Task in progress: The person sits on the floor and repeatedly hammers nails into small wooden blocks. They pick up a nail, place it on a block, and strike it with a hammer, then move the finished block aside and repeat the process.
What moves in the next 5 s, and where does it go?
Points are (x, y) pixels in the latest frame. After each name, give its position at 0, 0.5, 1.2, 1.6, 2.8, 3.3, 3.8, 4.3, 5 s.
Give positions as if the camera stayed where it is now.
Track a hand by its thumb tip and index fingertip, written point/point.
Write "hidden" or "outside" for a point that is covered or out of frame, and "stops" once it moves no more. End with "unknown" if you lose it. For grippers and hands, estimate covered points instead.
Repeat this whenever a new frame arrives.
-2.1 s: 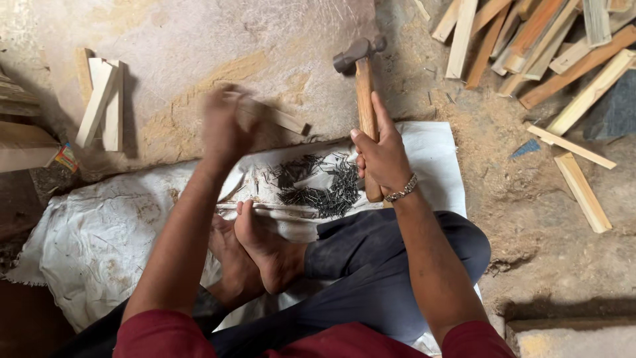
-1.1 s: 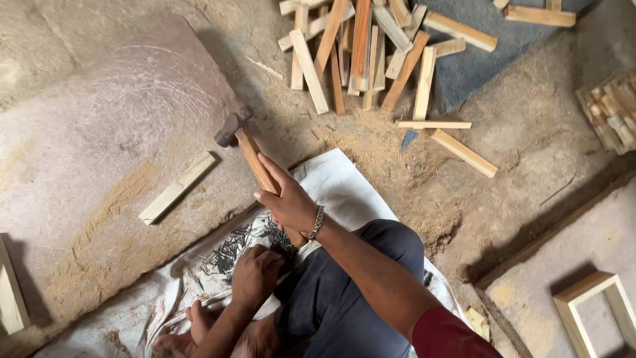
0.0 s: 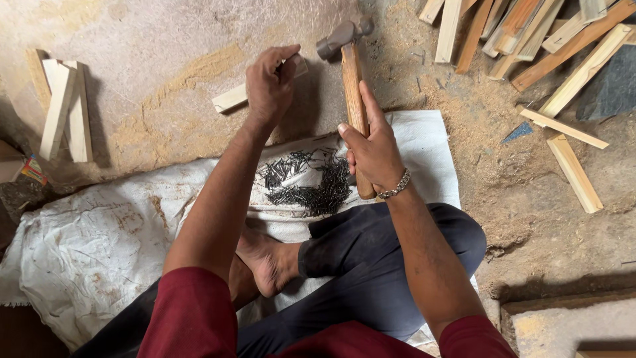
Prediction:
ball-peen hammer with wooden handle: (353, 94) (349, 94) (333, 67) (322, 81) (355, 95) (354, 93) (351, 93) (353, 96) (354, 98)
pale wooden block: (253, 87) (250, 90) (245, 90) (243, 89) hidden outside stops
pale wooden block: (58, 111) (58, 111) (58, 111) (58, 111) (58, 111) (63, 84) (128, 52) (225, 64) (275, 76)
left hand: (289, 56)/(296, 51) (299, 58)/(302, 56) (301, 63)/(265, 22) (276, 65)/(251, 20) outside (62, 100)/(29, 86) (112, 64)/(129, 58) (232, 77)/(245, 61) (263, 80)/(267, 73)
right hand: (341, 129)/(364, 83) (340, 125)/(362, 79) (331, 131)/(346, 89) (328, 136)/(338, 91) (347, 120)/(371, 89) (343, 121)/(366, 82) stops

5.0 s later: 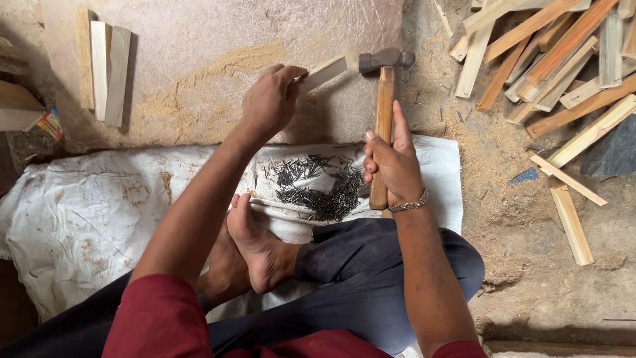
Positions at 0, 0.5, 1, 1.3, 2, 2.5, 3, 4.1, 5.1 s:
ball-peen hammer with wooden handle: (385, 114) (385, 113) (382, 114) (382, 114) (378, 100) (372, 112) (373, 110) (379, 88) (376, 113)
pale wooden block: (313, 80) (308, 86) (298, 80) (298, 80) (298, 80) (274, 84) (274, 82) (266, 80) (280, 63)
left hand: (300, 81)/(304, 76) (302, 91)/(299, 88) (322, 155)/(328, 153) (328, 207)/(324, 203) (322, 160)/(326, 147) (318, 71)/(319, 70) (322, 67)/(325, 68) (315, 75)/(293, 32) (253, 22)/(241, 20)
right hand: (369, 136)/(395, 103) (369, 135)/(396, 104) (369, 136)/(394, 105) (368, 136)/(394, 104) (362, 144)/(385, 104) (358, 142)/(382, 103) (358, 142)/(382, 103) (359, 144)/(384, 115) (361, 147)/(387, 103)

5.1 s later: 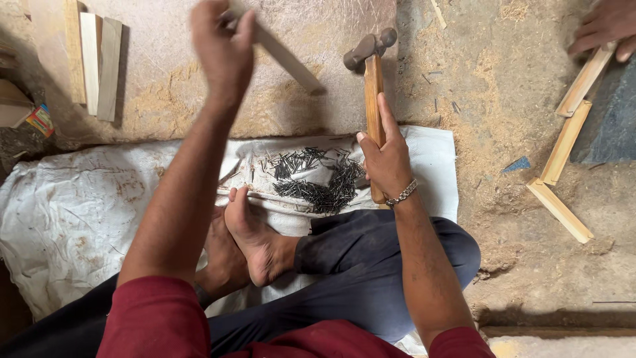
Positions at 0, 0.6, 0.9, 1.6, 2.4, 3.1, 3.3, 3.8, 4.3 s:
ball-peen hammer with wooden handle: (375, 101) (374, 104) (371, 101) (365, 105) (373, 107) (374, 102) (373, 101) (372, 99) (351, 83)
pale wooden block: (278, 52) (299, 66) (290, 73) (290, 73) (290, 73) (278, 74) stops
left hand: (250, 11)/(238, 9) (296, 73)/(294, 65) (316, 120)/(309, 118) (328, 194)/(324, 189) (317, 144)/(314, 141) (321, 49)/(325, 48) (320, 49)/(325, 47) (324, 53)/(326, 49) (330, 52)/(309, 15)
right hand: (360, 136)/(385, 92) (363, 140)/(384, 98) (363, 139)/(384, 100) (357, 144)/(377, 109) (360, 134)/(385, 90) (362, 135)/(384, 94) (361, 134)/(384, 90) (360, 131)/(383, 88) (351, 138)/(363, 96)

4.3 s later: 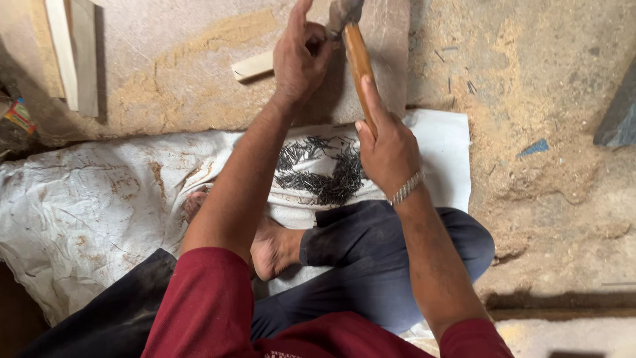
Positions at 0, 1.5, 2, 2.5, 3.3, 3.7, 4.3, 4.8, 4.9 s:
ball-peen hammer with wooden handle: (360, 70) (377, 106) (380, 106) (384, 88) (386, 91) (389, 92) (388, 94) (370, 98) (375, 102)
pale wooden block: (272, 62) (375, 8) (392, 48) hidden hidden hidden hidden hidden hidden
greyish wooden block: (85, 58) (85, 58) (85, 58) (83, 31) (233, 23) (307, 51) (278, 72) stops
whitish wooden block: (64, 53) (64, 53) (64, 53) (58, 24) (148, 46) stops
yellowish wooden block: (46, 47) hidden hidden (40, 20) (128, 37) stops
left hand: (334, 32)/outside (377, 8)/outside (407, 60)/(408, 8) (112, 65)/(67, 44) (222, 37)/(244, 33) (290, 58)/(296, 49) (338, 168)/(339, 159) (344, 181)/(340, 176) (340, 178)/(339, 176)
right hand: (360, 131)/(373, 84) (362, 125)/(388, 93) (364, 123)/(383, 96) (369, 112)/(395, 76) (372, 115)/(397, 78) (376, 117)/(402, 82) (372, 116)/(402, 76) (361, 137)/(382, 88) (364, 141)/(386, 92)

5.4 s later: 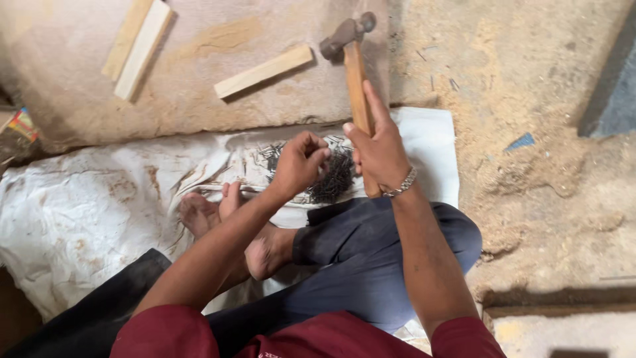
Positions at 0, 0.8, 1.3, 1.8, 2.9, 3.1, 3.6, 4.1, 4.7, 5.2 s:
ball-peen hammer with wooden handle: (357, 93) (359, 88) (358, 85) (353, 58) (353, 92) (359, 91) (362, 93) (368, 83) stops
greyish wooden block: (263, 72) (252, 74) (252, 74) (248, 72) (246, 74) (248, 74) (267, 71) (278, 54) (271, 57) (271, 57)
left hand: (327, 151)/(326, 149) (297, 42)/(301, 35) (300, 45)/(304, 40) (307, 50)/(292, 15) (300, 55)/(286, 13) (299, 53)/(305, 21) (227, 65)/(210, 76) (291, 57)/(280, 44) (323, 184)/(323, 184) (309, 64)/(306, 68)
right hand: (347, 128)/(369, 83) (347, 124)/(370, 80) (347, 122)/(369, 80) (344, 116)/(365, 72) (345, 135)/(362, 88) (351, 129)/(370, 82) (351, 126)/(373, 80) (355, 111)/(381, 61) (350, 114)/(376, 65) (356, 120)/(378, 73)

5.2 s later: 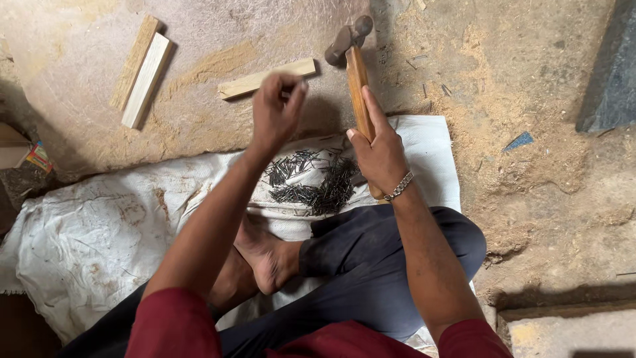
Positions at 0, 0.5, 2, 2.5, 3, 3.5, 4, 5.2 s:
ball-peen hammer with wooden handle: (359, 94) (358, 92) (338, 87) (355, 109) (354, 114) (357, 97) (357, 103) (359, 93)
greyish wooden block: (264, 80) (258, 81) (253, 79) (281, 77) hidden hidden hidden hidden
whitish wooden block: (146, 81) (146, 81) (146, 81) (146, 81) (146, 81) (146, 76) (178, 67) (266, 72)
left hand: (302, 82)/(300, 86) (303, 55)/(305, 54) (293, 65)/(271, 18) (258, 86)/(259, 56) outside (175, 67)/(158, 56) (168, 76)/(179, 79) (330, 190)/(323, 184)
right hand: (351, 133)/(369, 86) (349, 131)/(368, 84) (343, 137)/(351, 98) (340, 138)/(369, 103) (343, 125)/(367, 93) (345, 120)/(368, 85) (344, 122)/(368, 87) (344, 118)/(366, 79)

